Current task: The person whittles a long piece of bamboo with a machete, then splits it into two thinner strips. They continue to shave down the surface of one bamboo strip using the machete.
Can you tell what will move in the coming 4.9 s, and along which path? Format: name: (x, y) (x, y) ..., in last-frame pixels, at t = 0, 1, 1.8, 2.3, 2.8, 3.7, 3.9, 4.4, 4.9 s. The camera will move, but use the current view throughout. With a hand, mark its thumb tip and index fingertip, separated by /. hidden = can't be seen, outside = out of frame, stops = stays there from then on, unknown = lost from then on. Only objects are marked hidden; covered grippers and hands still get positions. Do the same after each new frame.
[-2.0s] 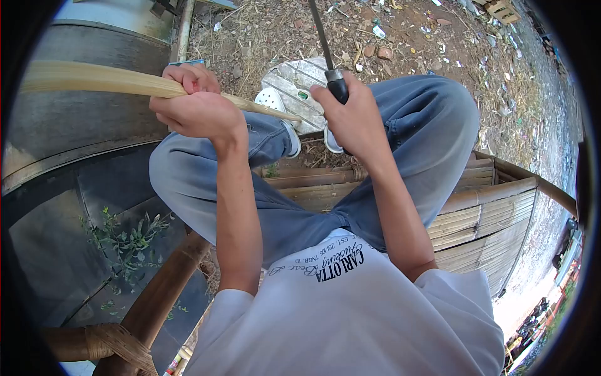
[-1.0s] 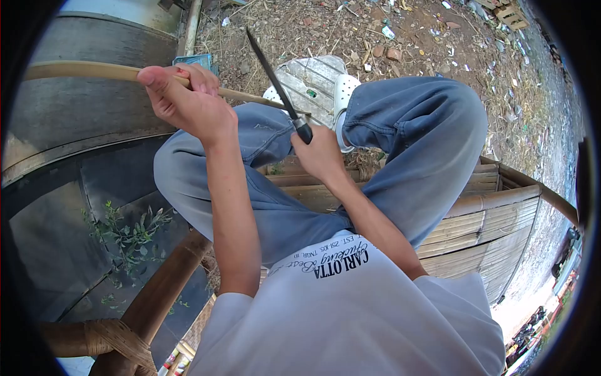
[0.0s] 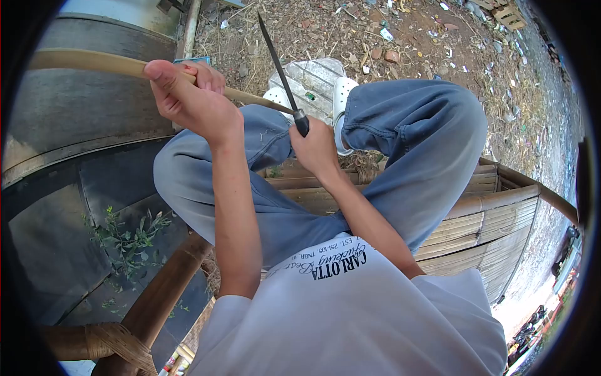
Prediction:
long pale bamboo strip: (180, 77) (181, 89) (173, 93) (194, 79) (199, 93) (202, 93) (198, 91) (202, 90) (200, 82)
black-handled machete: (287, 89) (282, 93) (313, 67) (283, 99) (281, 103) (291, 123) (270, 106) (275, 98) (294, 112)
left hand: (140, 75)/(189, 75) (125, 100)/(183, 90) (118, 121)/(188, 94) (143, 106)/(212, 86) (153, 101)/(210, 100) (154, 95)/(209, 97) (152, 99)/(206, 102) (147, 109)/(210, 94) (144, 96)/(206, 86)
right hand: (294, 125)/(298, 130) (294, 129)/(300, 132) (306, 110)/(311, 118) (291, 133)/(297, 138) (288, 143)/(295, 151) (295, 146)/(300, 149) (282, 145)/(286, 150) (286, 136)/(291, 139) (299, 139)/(306, 147)

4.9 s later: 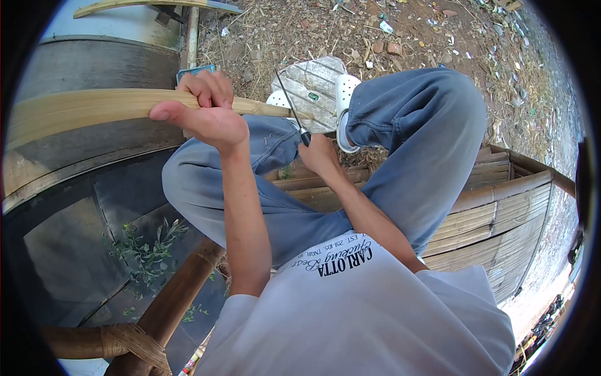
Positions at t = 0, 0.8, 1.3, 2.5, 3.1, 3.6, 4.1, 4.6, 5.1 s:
long pale bamboo strip: (190, 101) (188, 117) (189, 109) (189, 108) (180, 113) (136, 136) (147, 149) (254, 98) (359, 69)
black-handled machete: (295, 115) (292, 122) (291, 117) (311, 128) (307, 129) (313, 95) (348, 50) (508, 46) (527, 127)
left hand: (139, 120)/(198, 102) (128, 132)/(183, 119) (138, 126)/(189, 101) (138, 128)/(196, 104) (129, 134)/(184, 114) (84, 186)/(137, 139) (111, 212)/(155, 146) (171, 231)/(286, 48) (297, 89)/(319, 82)
right hand: (302, 140)/(310, 148) (294, 149)/(300, 153) (297, 144)/(303, 150) (314, 145)/(319, 149) (310, 142)/(315, 145) (299, 110)/(309, 124) (326, 61)/(326, 77) (468, 21)/(482, 39) (509, 99)/(515, 112)

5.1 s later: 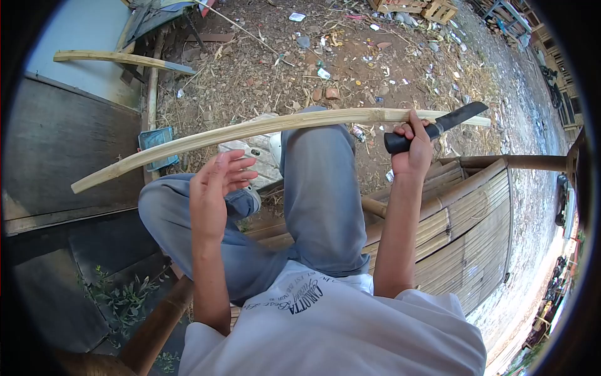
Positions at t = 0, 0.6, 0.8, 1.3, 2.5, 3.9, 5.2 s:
long pale bamboo strip: (272, 124) (270, 147) (282, 141) (297, 142) (293, 138) (299, 135) (277, 144)
black-handled machete: (439, 127) (427, 104) (412, 96) (359, 126) (396, 113) (409, 113) (449, 92)
left hand: (210, 151)/(230, 143) (187, 186)/(175, 181) (184, 188)/(171, 185) (199, 190)/(186, 189) (214, 192)/(198, 196) (223, 188)/(209, 193) (192, 208)/(177, 220)
right hand: (414, 109)/(423, 119) (397, 101)/(407, 110) (409, 105)/(398, 114) (361, 149)/(360, 155) (393, 130)/(384, 139) (384, 133)/(380, 144) (448, 98)/(437, 109)

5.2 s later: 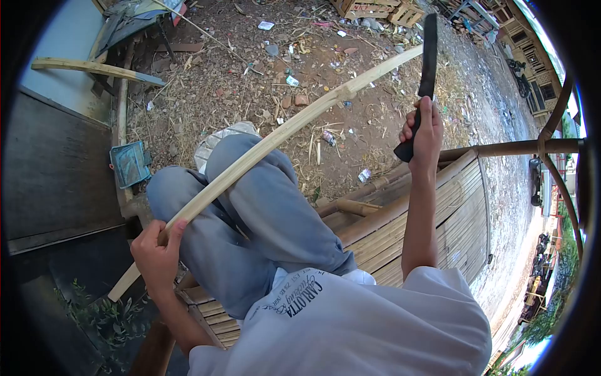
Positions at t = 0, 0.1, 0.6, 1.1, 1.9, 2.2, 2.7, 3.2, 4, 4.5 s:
long pale bamboo strip: (266, 146) (271, 142) (193, 196) (185, 186) (192, 182) (190, 184) (190, 182) (187, 184) (190, 210) (257, 148)
black-handled machete: (426, 89) (463, 102) (372, 108) (344, 103) (343, 97) (345, 99) (346, 93) (338, 91) (359, 110) (377, 84)
left hand: (182, 217)/(166, 232) (183, 218)/(166, 233) (153, 209)/(132, 204) (151, 208)/(131, 178) (162, 221)/(144, 184) (162, 225)/(143, 183) (150, 224)/(139, 185) (140, 230)/(126, 233) (152, 240)/(138, 241) (146, 235)/(130, 251)
right hand: (426, 95)/(415, 105) (464, 104)/(449, 105) (372, 122)/(361, 128) (336, 113)/(333, 117) (308, 106)/(331, 101) (313, 106)/(333, 106) (313, 103)/(334, 100) (307, 100)/(327, 98) (343, 107)/(336, 101) (389, 94)/(372, 106)

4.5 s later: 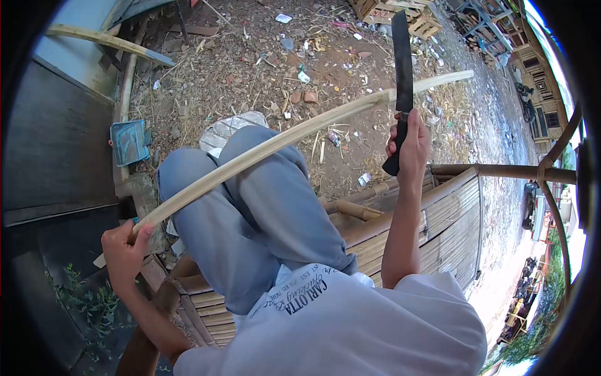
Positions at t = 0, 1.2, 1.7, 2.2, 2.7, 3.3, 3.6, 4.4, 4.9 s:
long pale bamboo strip: (277, 142) (310, 133) (312, 130) (301, 127) (273, 147) (315, 122) (319, 116) (315, 117) (321, 113)
black-handled machete: (405, 96) (378, 129) (433, 131) (373, 129) (350, 124) (376, 124) (423, 118) (446, 120) (405, 114)
left hand: (150, 221)/(130, 237) (167, 204)/(140, 221) (176, 212)/(146, 228) (160, 210)/(134, 230) (205, 187)/(185, 166) (326, 126)/(312, 131) (321, 115)/(311, 127) (318, 118)/(308, 130) (323, 113)/(313, 126)
right hand: (415, 108)/(396, 116) (377, 140)/(367, 153) (412, 136)/(399, 148) (382, 136)/(373, 153) (360, 138)/(346, 154) (384, 135)/(369, 148) (428, 123)/(412, 128) (455, 119)/(440, 121) (409, 120)/(396, 130)

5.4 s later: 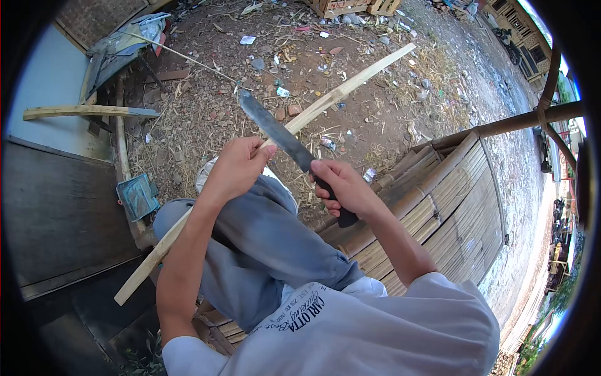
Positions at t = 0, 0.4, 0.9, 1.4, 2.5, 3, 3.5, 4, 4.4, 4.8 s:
long pale bamboo strip: (269, 146) (271, 145) (273, 144) (281, 146) (293, 148) (295, 145) (295, 142) (293, 118) (291, 120) (287, 125)
black-handled machete: (300, 155) (367, 108) (372, 88) (360, 130) (400, 110) (362, 120) (355, 109) (352, 78) (351, 79) (346, 78)
left hand: (271, 144)/(261, 160) (273, 146)/(264, 160) (258, 158)/(248, 161) (267, 154)/(254, 170) (279, 156)/(274, 166) (284, 152)/(278, 163) (277, 151)/(272, 159) (279, 125)/(274, 137) stops
right hand: (345, 130)/(337, 149) (368, 103)/(361, 116) (370, 87)/(361, 97) (369, 131)/(358, 147) (410, 108)/(396, 120) (372, 120)/(363, 139) (363, 117)/(360, 128) (359, 70)/(355, 84) (355, 66)/(352, 80) (353, 65)/(354, 79)

